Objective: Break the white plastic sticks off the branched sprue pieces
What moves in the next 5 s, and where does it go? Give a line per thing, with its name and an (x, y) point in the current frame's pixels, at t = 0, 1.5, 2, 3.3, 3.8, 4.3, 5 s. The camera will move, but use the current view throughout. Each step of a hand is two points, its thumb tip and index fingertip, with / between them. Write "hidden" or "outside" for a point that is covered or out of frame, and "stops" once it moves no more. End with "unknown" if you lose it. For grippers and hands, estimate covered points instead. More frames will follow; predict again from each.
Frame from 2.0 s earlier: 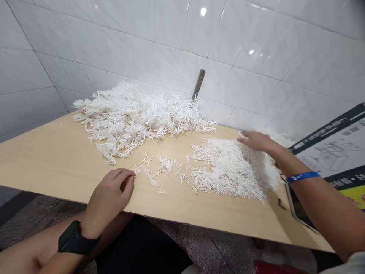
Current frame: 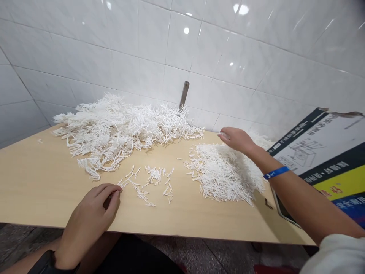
small bunch of loose white plastic sticks: (153, 180) (148, 184) (135, 186) (146, 187) (146, 187) (145, 188) hidden
left hand: (119, 193)/(120, 192) (115, 191)/(119, 188) (106, 186)/(109, 185) (125, 195)/(136, 187) (121, 199)/(124, 186) (142, 197)/(134, 174) (112, 190)/(114, 179)
right hand: (218, 136)/(218, 136) (152, 180)/(154, 165) (138, 188)/(135, 169) (183, 145)/(182, 143) (168, 174)/(170, 166) (145, 214)/(152, 174) (137, 193)/(143, 195)

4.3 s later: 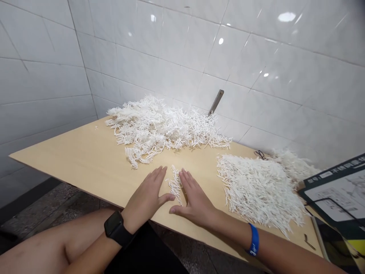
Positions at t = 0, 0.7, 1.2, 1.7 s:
left hand: (171, 193)/(166, 169) (150, 180)/(149, 170) (149, 181)/(148, 172) (149, 183)/(147, 175)
right hand: (172, 210)/(180, 173) (165, 188)/(169, 191) (260, 145)/(259, 146) (250, 188)/(245, 169)

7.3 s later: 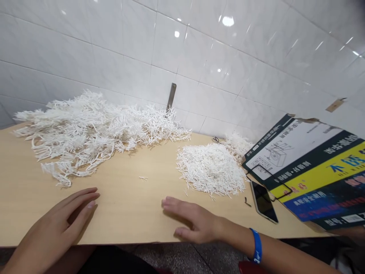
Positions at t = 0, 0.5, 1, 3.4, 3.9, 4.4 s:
right hand: (179, 225)/(167, 201) (154, 216)/(145, 194) (151, 170)/(159, 158) (223, 229)/(202, 208) (229, 214)/(214, 198) (208, 256)/(184, 236)

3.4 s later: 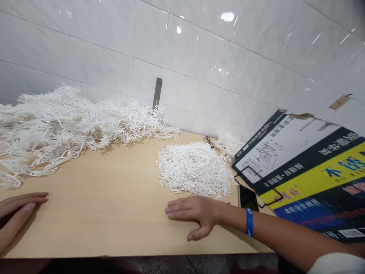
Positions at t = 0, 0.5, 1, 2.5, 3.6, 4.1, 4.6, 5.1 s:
white branched plastic sprue piece: (8, 175) (8, 175) (8, 175) (20, 176) outside outside outside (7, 177)
right hand: (190, 243)/(168, 217) (202, 225)/(186, 205) outside/(135, 252) (69, 233)/(51, 211) outside outside unknown

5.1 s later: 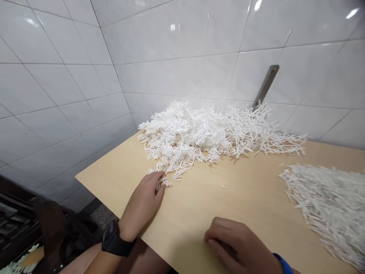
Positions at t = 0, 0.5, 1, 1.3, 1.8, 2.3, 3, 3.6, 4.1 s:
white branched plastic sprue piece: (161, 180) (179, 201) (192, 214) (199, 223) (194, 218) (195, 222) (194, 222) (194, 220) (193, 224)
left hand: (163, 185)/(166, 175) (180, 196)/(181, 197) (187, 212)/(196, 209) (193, 223)/(205, 223) (197, 221)/(201, 221) (201, 226)/(203, 229) (195, 225)/(191, 234) (197, 222)/(193, 239) (196, 225)/(195, 240)
right hand: (213, 242)/(209, 252) (213, 231)/(202, 218) (209, 232)/(199, 204) (216, 232)/(199, 210) (214, 227)/(211, 236) (205, 238)/(204, 228) (207, 234)/(215, 249) (209, 232)/(217, 246) (209, 231)/(204, 237)

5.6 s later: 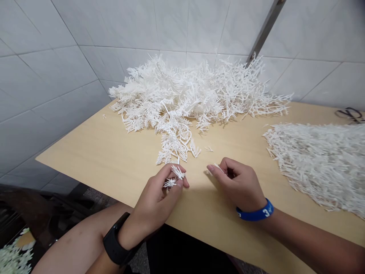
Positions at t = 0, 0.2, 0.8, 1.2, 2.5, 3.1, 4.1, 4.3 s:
white branched plastic sprue piece: (175, 177) (175, 175) (178, 181) (179, 181) (181, 189) (157, 172) (164, 175) (172, 178)
few short white plastic sticks: (213, 169) (212, 161) hidden hidden (217, 167) (213, 168) (240, 146) (239, 157)
left hand: (182, 179)/(185, 176) (180, 177)/(183, 191) (186, 182)/(190, 190) (187, 183)/(190, 192) (189, 184)/(192, 193) (165, 167)/(168, 158) (171, 174)/(170, 162) (175, 179)/(176, 170)
right hand: (211, 166)/(226, 180) (216, 162)/(216, 169) (208, 180)/(202, 178) (210, 172)/(204, 176) (206, 195)/(199, 204) (206, 171)/(211, 171) (210, 170)/(208, 148) (202, 192)/(189, 174)

